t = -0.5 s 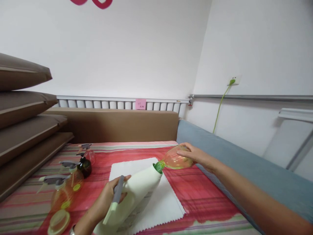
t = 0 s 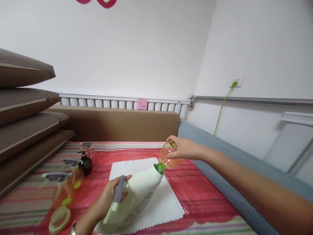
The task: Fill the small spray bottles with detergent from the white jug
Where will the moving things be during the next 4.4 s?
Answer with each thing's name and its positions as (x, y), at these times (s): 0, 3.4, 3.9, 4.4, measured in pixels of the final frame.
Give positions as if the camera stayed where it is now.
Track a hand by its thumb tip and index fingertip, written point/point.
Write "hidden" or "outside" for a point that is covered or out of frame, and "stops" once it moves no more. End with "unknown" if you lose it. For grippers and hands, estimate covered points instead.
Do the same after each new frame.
white detergent jug with green spout: (135, 194) (127, 162) stops
clear yellow spray bottle: (170, 155) (128, 213) (115, 201) (114, 203)
grey and green trigger spray head with tube: (117, 196) (102, 185) stops
left hand: (125, 193)/(131, 177) (122, 213)/(116, 192) (119, 209)/(113, 187) (110, 208)/(98, 185)
right hand: (168, 157)/(167, 144) (135, 221)/(135, 204) unknown

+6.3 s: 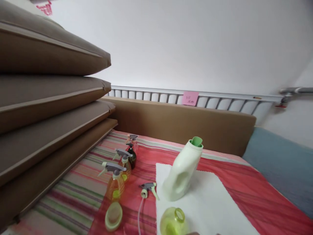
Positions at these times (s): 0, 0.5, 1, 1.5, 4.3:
white detergent jug with green spout: (183, 171) (183, 171) (183, 171) (183, 171) outside
clear yellow spray bottle: (174, 223) (174, 223) (174, 223) (174, 223) (179, 213)

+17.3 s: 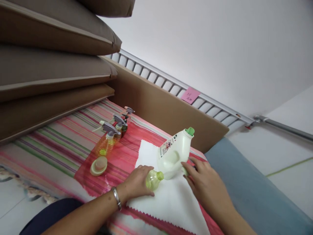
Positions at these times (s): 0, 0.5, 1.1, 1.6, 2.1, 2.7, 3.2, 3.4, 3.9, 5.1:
clear yellow spray bottle: (153, 180) (150, 181) (150, 180) (150, 181) (148, 181) (146, 186) (143, 185) stops
grey and green trigger spray head with tube: (187, 170) (164, 171) (160, 170) (161, 175) (158, 174) (161, 172) (159, 171) stops
left hand: (154, 199)/(154, 169) (151, 200)/(152, 169) (152, 200)/(152, 170) (151, 200)/(152, 170) (154, 198)/(153, 170) (159, 178)/(155, 171) (159, 183)/(158, 174) (159, 182)/(156, 169) (159, 185)/(157, 174) (158, 184)/(157, 171)
right hand: (186, 172)/(181, 164) (167, 174)/(159, 168) (164, 173)/(156, 174) (162, 175)/(155, 173) (159, 174)/(152, 171) (161, 174)/(160, 171) (160, 174)/(160, 176) stops

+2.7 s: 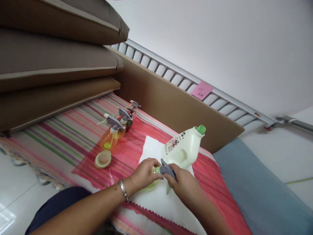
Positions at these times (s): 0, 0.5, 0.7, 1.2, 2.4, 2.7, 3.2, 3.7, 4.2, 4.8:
left hand: (164, 176)/(161, 168) (165, 181)/(164, 172) (164, 181)/(162, 167) (164, 184)/(162, 172) (163, 182)/(162, 169) (163, 182)/(162, 168) (164, 182)/(163, 171) (164, 184)/(165, 173) (162, 184)/(163, 169) (164, 187)/(162, 170)

